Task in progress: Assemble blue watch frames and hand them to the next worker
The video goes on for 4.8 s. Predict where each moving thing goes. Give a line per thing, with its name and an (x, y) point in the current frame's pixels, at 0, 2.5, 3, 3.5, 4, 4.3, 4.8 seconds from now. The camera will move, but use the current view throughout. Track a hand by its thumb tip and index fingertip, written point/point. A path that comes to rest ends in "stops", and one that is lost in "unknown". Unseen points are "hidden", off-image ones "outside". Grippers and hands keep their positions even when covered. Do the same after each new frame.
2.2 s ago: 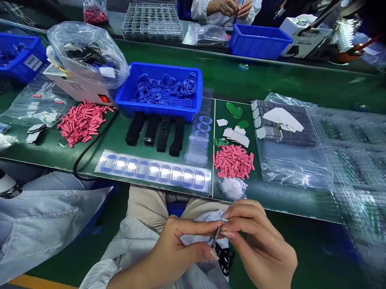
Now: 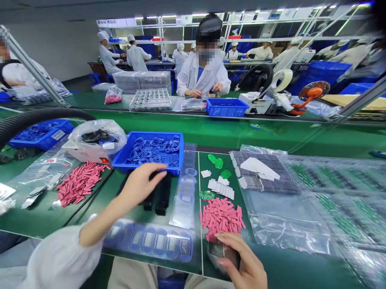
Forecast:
dark glass LCD screen: (222, 254) hidden outside outside outside (140, 288) outside
blue plastic watch frame: hidden outside outside outside outside (140, 288) outside
white backing sheet with black edge: hidden hidden hidden hidden hidden (216, 186) (179, 268)
left hand: (165, 173)/(166, 169) outside outside outside outside/(163, 277) outside/(154, 265) outside

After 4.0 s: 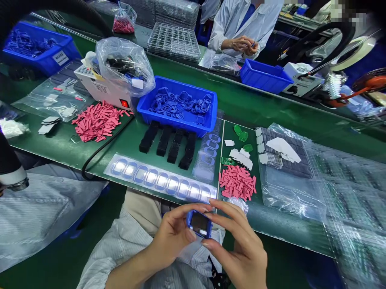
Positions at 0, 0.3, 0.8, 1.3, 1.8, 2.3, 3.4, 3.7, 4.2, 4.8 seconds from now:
dark glass LCD screen: (200, 222) (184, 217) (192, 240) (204, 262) (208, 264) (197, 246) outside outside (50, 215) (44, 211)
blue plastic watch frame: (199, 224) (184, 217) (192, 241) (205, 264) (209, 266) (197, 248) outside outside (50, 215) (44, 212)
white backing sheet with black edge: hidden (244, 153) (215, 208) (214, 239) (218, 239) (210, 233) (68, 206) (33, 207) (66, 196) (62, 201)
left hand: (195, 233)/(205, 212) (176, 217)/(191, 202) (180, 235)/(203, 232) (192, 262)/(217, 260) (199, 259)/(221, 260) (187, 234)/(206, 238) outside outside (48, 212)/(53, 206) (42, 211)/(48, 204)
right hand: (207, 237)/(209, 218) (232, 157)/(238, 150) (216, 213)/(211, 188) (207, 250)/(202, 226) (222, 250)/(220, 251) (235, 220)/(234, 216) (64, 211)/(62, 206) (29, 209)/(23, 210) (64, 197)/(59, 197) (58, 202)/(54, 202)

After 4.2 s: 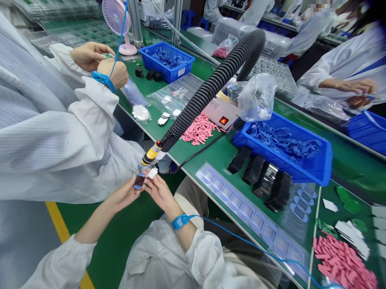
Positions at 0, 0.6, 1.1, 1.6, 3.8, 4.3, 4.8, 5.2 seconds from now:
dark glass LCD screen: (139, 181) (135, 176) (119, 179) (179, 210) outside hidden hidden hidden
blue plastic watch frame: (139, 181) (135, 177) (119, 180) (179, 210) outside outside outside outside
white backing sheet with black edge: (153, 173) (149, 175) (140, 183) (230, 237) outside outside outside outside
left hand: (139, 178)/(143, 176) (134, 175)/(139, 172) (121, 182)/(125, 176) (178, 203)/(182, 200) outside outside outside/(335, 288) outside
right hand: (152, 173)/(147, 171) (149, 175)/(144, 173) (139, 182)/(134, 182) (244, 251)/(217, 222) outside outside outside (357, 276)/(354, 269)

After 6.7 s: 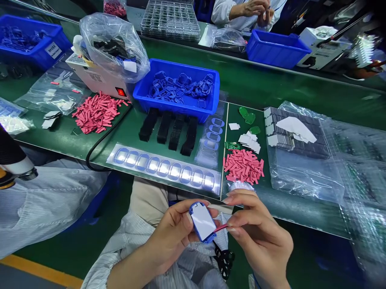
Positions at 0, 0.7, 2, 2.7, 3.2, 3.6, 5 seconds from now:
dark glass LCD screen: hidden hidden hidden hidden (198, 207) (177, 197) (178, 211)
blue plastic watch frame: (203, 222) (204, 219) (199, 211) (198, 213) (198, 208) (177, 197) (178, 211)
white backing sheet with black edge: (203, 222) (203, 218) (197, 210) (195, 208) hidden hidden hidden
pink connector strip: (221, 227) (212, 232) (209, 216) (201, 212) hidden hidden hidden
left hand: (193, 214)/(206, 204) (193, 214)/(204, 200) (189, 228)/(196, 197) (192, 222)/(204, 209) (194, 199)/(206, 203) (173, 192)/(181, 189) (174, 197)/(179, 189)
right hand: (228, 223)/(228, 225) (218, 234)/(217, 233) (201, 221)/(207, 203) (198, 231)/(208, 195) (190, 218)/(196, 193) (216, 219)/(208, 205) (205, 199)/(208, 180)

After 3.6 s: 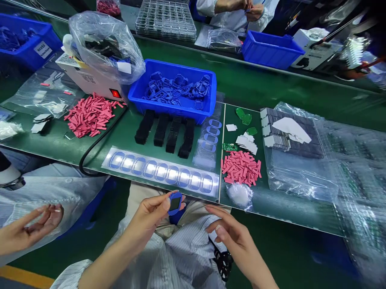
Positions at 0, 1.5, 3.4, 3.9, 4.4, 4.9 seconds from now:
dark glass LCD screen: (175, 203) (176, 219) (94, 233) (43, 224) (42, 209) (14, 230)
blue plastic watch frame: (175, 203) (176, 219) (94, 233) (43, 224) (42, 209) (14, 230)
blue-rimmed clear watch lens: hidden (203, 196) hidden (60, 201) (69, 203) (46, 228)
left hand: (172, 198)/(179, 194) (172, 205)/(178, 196) (83, 225)/(97, 218) (40, 223)/(44, 213) (41, 210)/(42, 205) (21, 229)/(18, 222)
right hand: (216, 224)/(207, 210) (204, 205)/(206, 185) unknown

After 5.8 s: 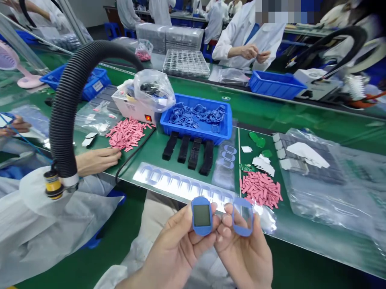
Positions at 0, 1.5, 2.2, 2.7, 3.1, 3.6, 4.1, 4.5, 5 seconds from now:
blue plastic watch frame: (202, 216) (227, 209) (241, 210) (244, 220) (242, 230) (237, 225) (238, 222) (240, 229) (236, 225)
blue-rimmed clear watch lens: (242, 217) (235, 211) (239, 206) (243, 216) (241, 227) (236, 222) (238, 218) (240, 226) (236, 222)
left hand: (192, 208)/(207, 204) (224, 212)/(231, 202) (242, 226)/(244, 203) (233, 222)/(247, 217) (258, 244)/(252, 221) (233, 223)/(240, 222) (231, 221)/(239, 219) (238, 231)/(237, 227) (235, 229)/(234, 226)
right hand: (252, 212)/(229, 208) (232, 224)/(248, 198) (238, 223)/(255, 203) (242, 228)/(248, 210) (247, 233)/(244, 229) (240, 230)/(240, 225) (235, 222)/(241, 214) (249, 229)/(249, 222) (245, 231)/(243, 224)

